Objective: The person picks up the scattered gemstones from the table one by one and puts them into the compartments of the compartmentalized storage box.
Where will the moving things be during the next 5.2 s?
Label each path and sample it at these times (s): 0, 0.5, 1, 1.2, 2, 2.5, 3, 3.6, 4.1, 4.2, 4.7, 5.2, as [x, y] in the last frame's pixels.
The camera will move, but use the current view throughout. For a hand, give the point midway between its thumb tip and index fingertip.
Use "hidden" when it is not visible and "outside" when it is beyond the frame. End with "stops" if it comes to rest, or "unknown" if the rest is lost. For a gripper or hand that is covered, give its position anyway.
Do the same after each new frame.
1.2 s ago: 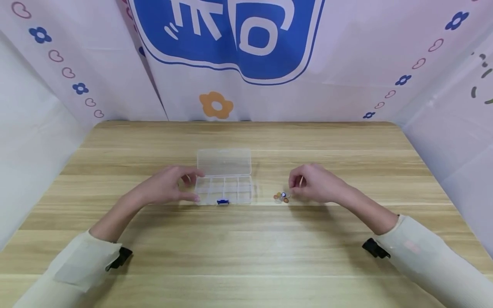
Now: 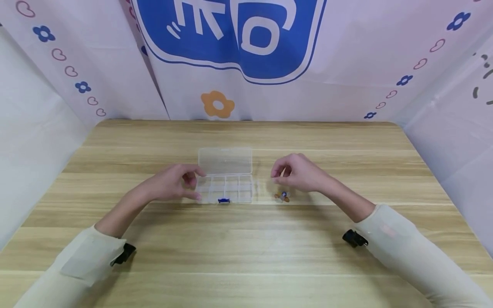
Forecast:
small clear gemstone: [271, 179] [264, 175] [256, 172] [251, 172] [238, 172] [230, 174] [222, 175] [217, 176] [211, 177] [210, 177] hidden hidden
right hand: [267, 180] [259, 177] [251, 174] [246, 174] [233, 173] [225, 176] [216, 177] [211, 177] [205, 178] [204, 178] [201, 178] [206, 177]

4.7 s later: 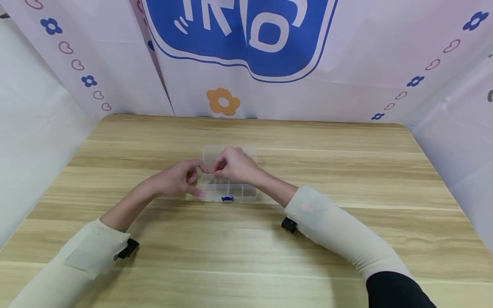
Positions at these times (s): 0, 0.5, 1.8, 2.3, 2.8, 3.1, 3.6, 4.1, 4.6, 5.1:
yellow gemstone: hidden hidden hidden [282, 192] [280, 189] [278, 183] [274, 177] [267, 171] [261, 170] [257, 172]
right hand: [205, 176] [210, 175] [265, 177] [274, 193] [275, 191] [275, 182] [269, 177] [261, 173] [255, 171] [252, 174]

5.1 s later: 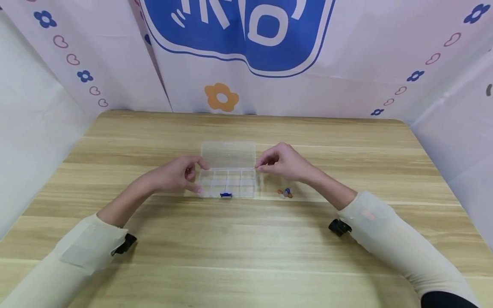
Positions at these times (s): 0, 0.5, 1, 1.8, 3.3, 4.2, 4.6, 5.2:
yellow gemstone: [256, 168] [251, 168] [239, 170] [219, 178] [207, 181] [202, 187] stops
right hand: [251, 170] [246, 169] [234, 171] [214, 179] [201, 183] [230, 177] [244, 176] [257, 178]

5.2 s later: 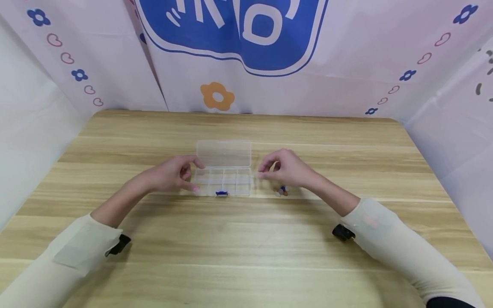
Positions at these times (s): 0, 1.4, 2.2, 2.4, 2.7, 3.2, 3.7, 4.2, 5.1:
pale translucent gemstone: hidden [283, 183] [283, 182] [282, 181] [281, 179] [276, 172] [267, 169] [258, 166] [239, 165]
right hand: [253, 176] [278, 187] [279, 186] [278, 185] [277, 181] [271, 174] [262, 170] [252, 168] [234, 167]

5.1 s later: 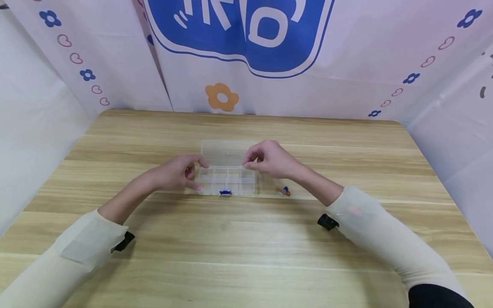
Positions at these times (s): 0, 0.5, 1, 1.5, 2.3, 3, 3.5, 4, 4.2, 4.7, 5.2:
pale translucent gemstone: [243, 165] [232, 167] [225, 169] [222, 168] [222, 168] [221, 175] stops
right hand: [238, 167] [226, 169] [219, 171] [217, 170] [218, 170] [220, 168] [260, 170] [276, 182] [279, 184] stops

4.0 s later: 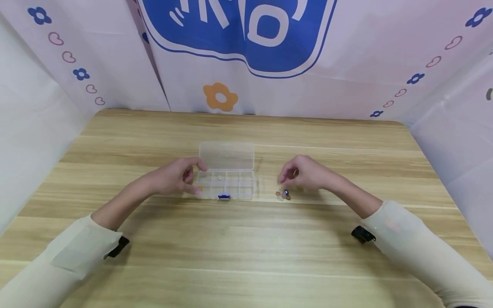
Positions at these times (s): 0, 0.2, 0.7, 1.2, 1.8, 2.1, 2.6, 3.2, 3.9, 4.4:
blue gemstone: [286, 192] [286, 192] [286, 191] [286, 188] [281, 181] [278, 180] [273, 178] [267, 177] [254, 177] [243, 179]
right hand: [276, 185] [279, 187] [280, 192] [280, 189] [275, 182] [273, 181] [268, 180] [262, 178] [249, 178] [237, 179]

